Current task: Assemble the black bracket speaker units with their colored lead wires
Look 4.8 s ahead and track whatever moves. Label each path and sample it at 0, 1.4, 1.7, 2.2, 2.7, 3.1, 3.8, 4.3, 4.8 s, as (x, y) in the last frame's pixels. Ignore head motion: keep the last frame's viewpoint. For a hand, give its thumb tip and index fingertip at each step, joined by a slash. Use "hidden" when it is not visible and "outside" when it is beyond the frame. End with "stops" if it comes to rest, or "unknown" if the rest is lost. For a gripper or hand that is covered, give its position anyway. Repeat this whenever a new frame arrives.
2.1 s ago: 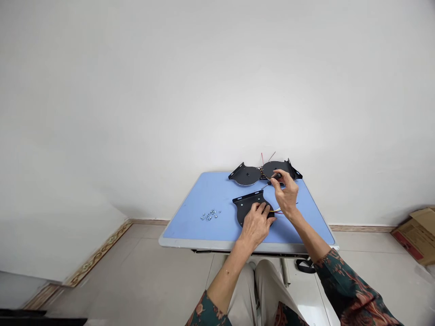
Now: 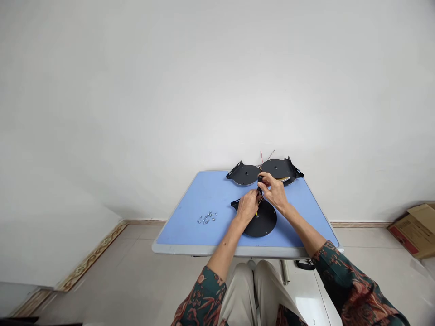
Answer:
left hand: (258, 195)/(260, 197) (257, 196)/(259, 197) (264, 203)/(259, 194) (264, 203)/(259, 193) (264, 203)/(259, 195) (263, 202)/(260, 196) (257, 197)/(260, 198) stops
right hand: (259, 183)/(257, 176) (256, 184)/(254, 177) (262, 184)/(254, 178) (256, 183)/(253, 177) (255, 183)/(255, 177) (261, 182)/(257, 174) (260, 183)/(258, 173) (258, 184)/(255, 176) (265, 182)/(265, 171)

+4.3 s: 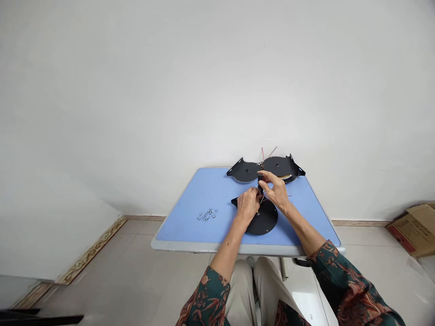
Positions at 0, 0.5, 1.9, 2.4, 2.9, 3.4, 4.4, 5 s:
black-handled screwdriver: (260, 182) (266, 178) (260, 183) (257, 184) (255, 184) (250, 185) stops
left hand: (258, 195)/(260, 195) (257, 195)/(257, 193) (251, 214)/(247, 203) (251, 214)/(248, 202) (251, 215)/(248, 202) (248, 210)/(245, 199) (253, 199)/(252, 197) (247, 195)/(251, 197)
right hand: (260, 181)/(256, 174) (267, 180)/(267, 168) (259, 186)/(260, 175) (256, 186)/(255, 176) (254, 186)/(252, 175) (253, 189)/(245, 177) (251, 185)/(248, 181) (247, 182)/(243, 176)

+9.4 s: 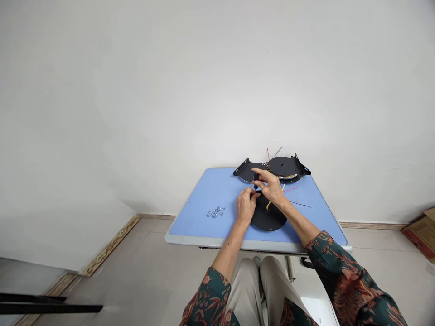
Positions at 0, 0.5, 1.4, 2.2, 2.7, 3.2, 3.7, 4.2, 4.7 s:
right hand: (256, 182)/(250, 171) (254, 184)/(248, 175) (257, 180)/(257, 178) (255, 186)/(251, 183) (254, 184)/(248, 178) (255, 183)/(251, 178) (255, 183)/(251, 175) (252, 183)/(250, 178) (261, 179)/(255, 171)

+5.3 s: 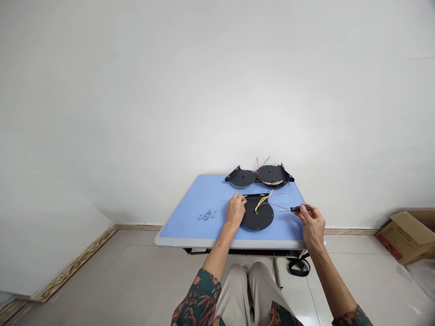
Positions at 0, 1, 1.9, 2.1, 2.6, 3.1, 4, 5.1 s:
black-handled screwdriver: (295, 209) (289, 219) (292, 222) stops
left hand: (244, 201)/(246, 203) (241, 211)/(239, 211) (245, 215)/(242, 207) (246, 215)/(242, 206) (245, 214)/(243, 208) (263, 232)/(259, 218) (260, 228)/(257, 215) (256, 226)/(256, 213)
right hand: (302, 206)/(303, 206) (292, 219)/(288, 218) (269, 217)/(270, 208) (269, 216)/(270, 207) (271, 218)/(276, 208) (273, 218)/(277, 209) (271, 217)/(274, 206) (274, 225)/(270, 210)

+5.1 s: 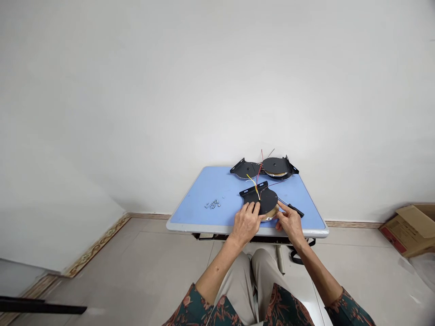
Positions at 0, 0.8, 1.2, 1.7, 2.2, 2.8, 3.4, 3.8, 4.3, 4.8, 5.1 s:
black round bracket plate: (260, 199) (257, 193) (262, 195) (261, 196) (251, 179) (222, 165) (213, 171) (208, 174) (223, 196) (200, 193) (203, 188)
tan speaker disc with colored wires: (269, 215) (264, 210) (262, 215) (263, 217) (259, 212) stops
left hand: (260, 215)/(260, 203) (247, 199)/(253, 198) (251, 202)/(257, 198) (249, 203)/(255, 199) (235, 192)/(246, 185) (209, 178)/(213, 178) unknown
right hand: (278, 214)/(274, 201) (277, 216)/(269, 206) (264, 204)/(266, 206) (264, 204)/(266, 209) (256, 201)/(255, 200) (262, 190)/(261, 198) (278, 181)/(277, 186) (278, 182)/(276, 187) stops

